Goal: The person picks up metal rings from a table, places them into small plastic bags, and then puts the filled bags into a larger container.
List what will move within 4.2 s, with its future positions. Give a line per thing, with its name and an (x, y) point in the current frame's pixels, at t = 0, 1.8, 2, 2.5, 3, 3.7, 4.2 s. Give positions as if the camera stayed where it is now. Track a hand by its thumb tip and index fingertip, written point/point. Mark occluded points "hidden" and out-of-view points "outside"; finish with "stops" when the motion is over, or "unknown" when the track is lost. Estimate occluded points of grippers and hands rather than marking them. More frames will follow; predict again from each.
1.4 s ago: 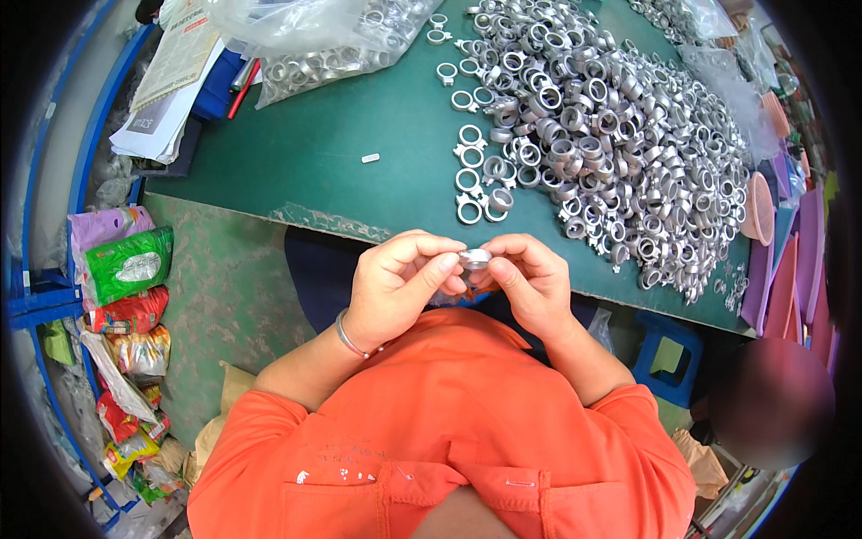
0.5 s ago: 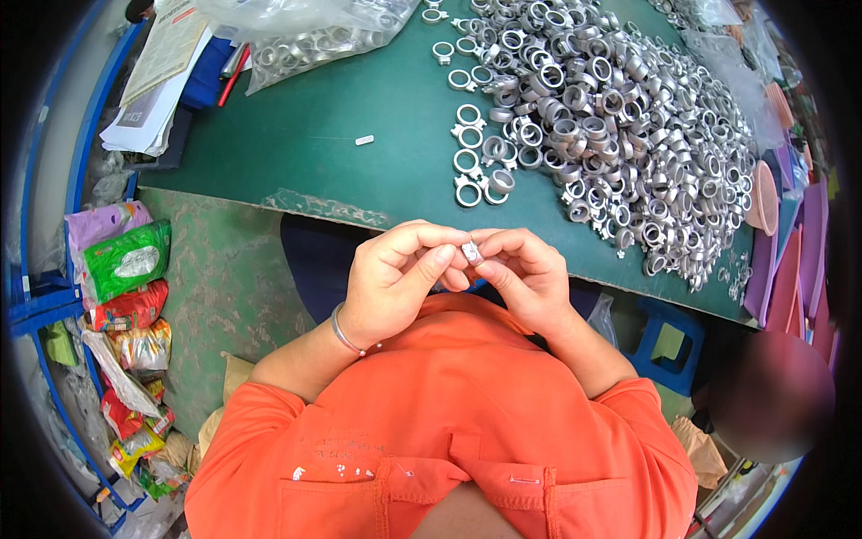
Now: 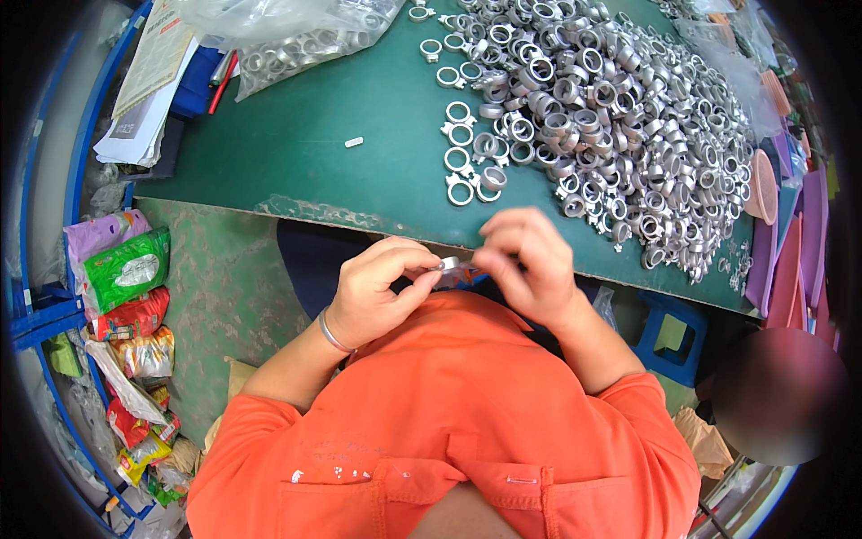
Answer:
silver metal ring: (493, 177) (507, 212) (518, 212) (505, 228) (485, 245) hidden hidden
silver metal ring: (488, 190) (488, 190) (488, 190) (488, 190) (488, 190) (482, 224) (473, 242)
right hand: (483, 251)/(493, 241) (527, 204)/(477, 205) (535, 204)/(486, 207) (516, 244)/(489, 195) (478, 266)/(486, 227) (492, 239)/(494, 231) (484, 257)/(495, 239)

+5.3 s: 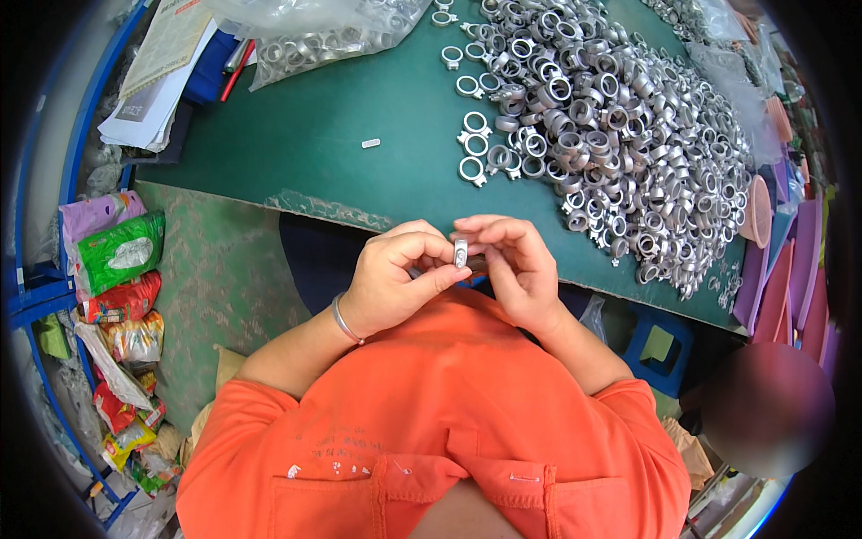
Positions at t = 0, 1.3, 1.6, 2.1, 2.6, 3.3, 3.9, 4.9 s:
silver metal ring: (470, 168) (461, 215) (468, 241) (470, 250) (462, 256) hidden hidden hidden
silver metal ring: (475, 144) (475, 144) (475, 144) (475, 144) (475, 144) (462, 187) (463, 252) hidden
left hand: (460, 273)/(457, 262) (445, 256)/(445, 242) (460, 263)/(459, 254) (453, 270)/(457, 256) (450, 271)/(448, 251) (434, 279)/(438, 270) (457, 268)/(453, 260) (427, 169)/(448, 137)
right hand: (483, 246)/(478, 237) (479, 231)/(470, 221) (476, 261)/(475, 248) (472, 268)/(494, 245) (462, 273)/(477, 252) (475, 203)/(478, 197) (472, 249)/(470, 234) (470, 189)/(474, 165)

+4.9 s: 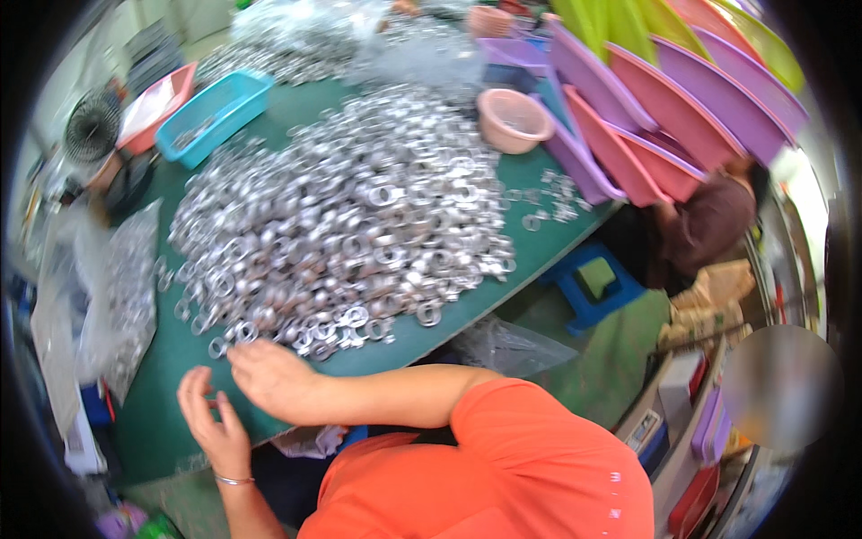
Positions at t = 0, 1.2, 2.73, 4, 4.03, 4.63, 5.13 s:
silver metal ring: (218, 348) hidden (291, 433) hidden hidden hidden hidden
silver metal ring: hidden hidden (258, 385) (265, 397) (265, 411) (268, 439) (275, 441)
left hand: (219, 401)/(208, 375) (240, 355)/(224, 337) (287, 450)/(280, 446) (307, 451)/(305, 440) (305, 451)/(302, 438) (276, 437)/(282, 422) (281, 440)/(283, 425)
right hand: (250, 391)/(239, 374) (272, 388)/(272, 376) (301, 441)/(281, 421) (295, 397)/(291, 387) (297, 407)/(293, 397) (298, 436)/(295, 413) (301, 434)/(302, 420)

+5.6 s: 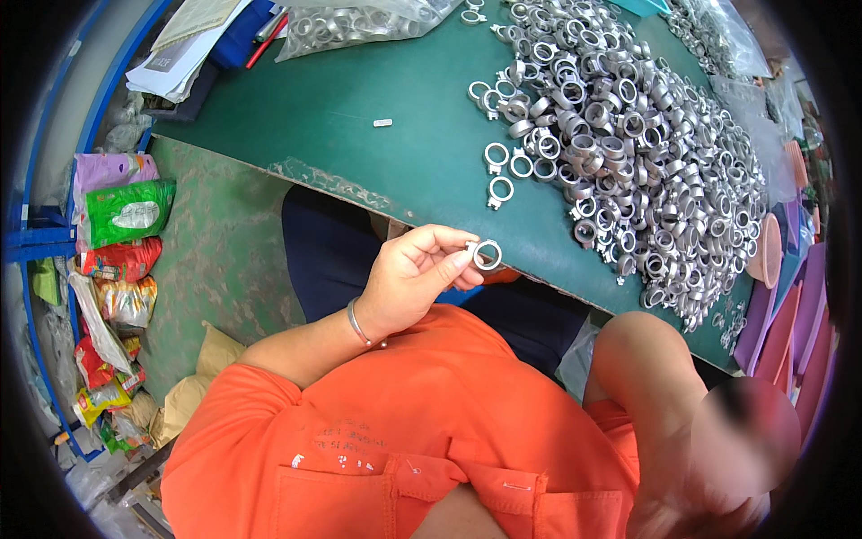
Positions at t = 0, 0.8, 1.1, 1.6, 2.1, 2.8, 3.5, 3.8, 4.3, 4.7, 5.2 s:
silver metal ring: (486, 255) (479, 245) (443, 133) hidden hidden hidden hidden hidden hidden hidden hidden
silver metal ring: (501, 189) (501, 189) (501, 189) (501, 189) (477, 222) (464, 235) (426, 283) hidden hidden hidden hidden
silver metal ring: (496, 154) (496, 154) (496, 154) (496, 154) (496, 154) (496, 154) (496, 154) (490, 189) (465, 237) (468, 238) (416, 263)
left hand: (464, 254)/(477, 239) (455, 245)/(469, 241) (420, 137)/(434, 129) (404, 73)/(417, 71) (458, 226)/(463, 207) (460, 253)/(462, 243) (423, 282)/(429, 270) (434, 270)/(444, 267) (454, 256)/(454, 249) (447, 258)/(454, 246) (421, 284)/(427, 262)

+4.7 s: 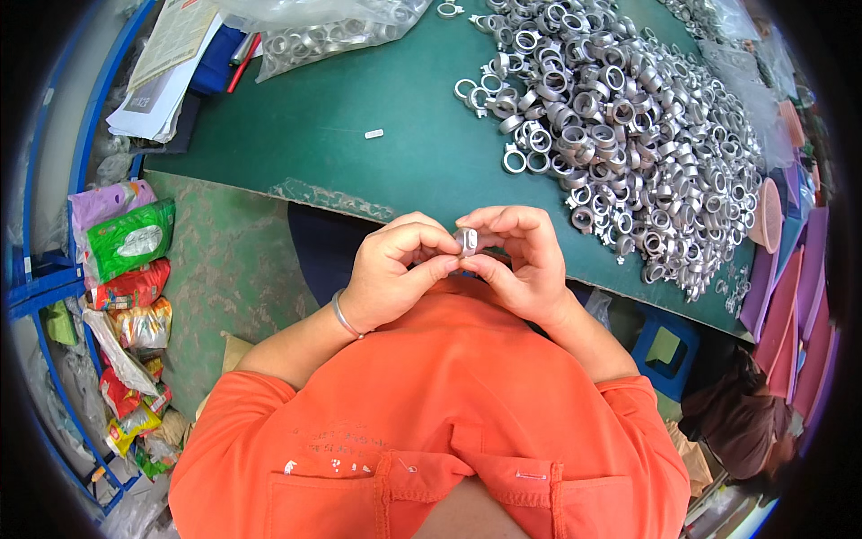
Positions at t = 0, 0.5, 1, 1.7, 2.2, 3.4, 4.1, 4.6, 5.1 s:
silver metal ring: (467, 243) (422, 264) hidden hidden hidden hidden hidden hidden hidden
silver metal ring: (515, 162) (512, 158) (458, 240) (471, 242) (465, 245) hidden hidden hidden hidden
left hand: (450, 260)/(455, 248) (429, 282)/(433, 259) (447, 252)/(451, 249) (438, 243)/(442, 233) (436, 236)/(445, 238) (433, 270)/(441, 259) (452, 211)/(456, 189) (453, 226)/(454, 218) (457, 221)/(446, 215)
right hand: (469, 259)/(490, 228) (496, 198)/(505, 182) (466, 257)/(470, 248) (475, 257)/(484, 231) (476, 255)/(475, 236) (449, 131)/(455, 90) (534, 221)/(541, 208) (519, 244)/(528, 220) (532, 219)/(532, 206)

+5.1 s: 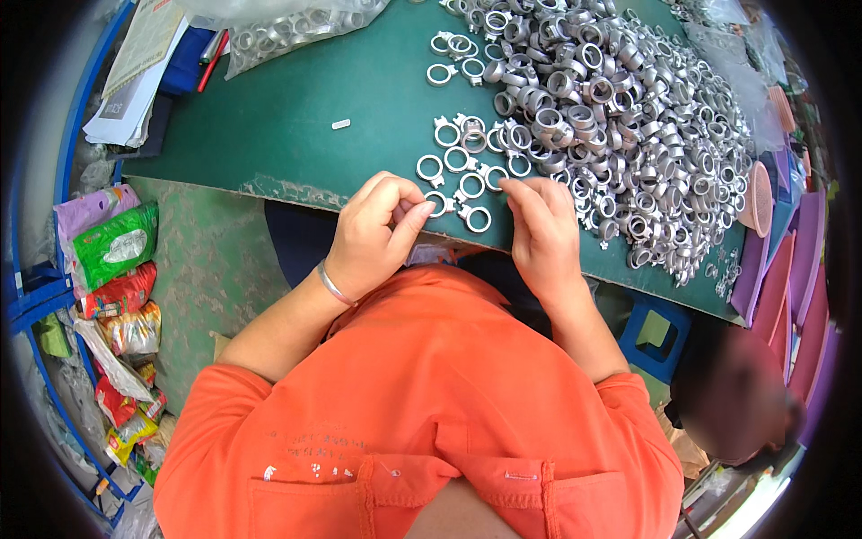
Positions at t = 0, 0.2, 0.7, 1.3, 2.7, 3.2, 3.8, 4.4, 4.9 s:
silver metal ring: (497, 178) (500, 193) (473, 231) (464, 266) hidden hidden hidden hidden hidden
silver metal ring: (478, 218) (478, 218) (478, 218) (478, 218) (460, 253) (456, 256) hidden hidden hidden
silver metal ring: (471, 185) (471, 185) (471, 185) (471, 185) (471, 185) (471, 185) (479, 197) (460, 242) (428, 260)
left hand: (431, 210)/(419, 204) (425, 210)/(418, 207) (461, 250)/(459, 243) (443, 270)/(442, 254) (446, 267)/(452, 249) (429, 243)/(438, 245) (421, 267)/(426, 252) (438, 251)/(442, 238) (415, 259)/(419, 252)
right hand: (510, 206)/(509, 192) (503, 208)/(504, 193) (489, 229)/(483, 220) (477, 272)/(486, 247) (469, 271)/(489, 237) (472, 272)/(477, 254) (491, 216)/(488, 202) (464, 258)/(480, 241) (458, 236)/(458, 221)

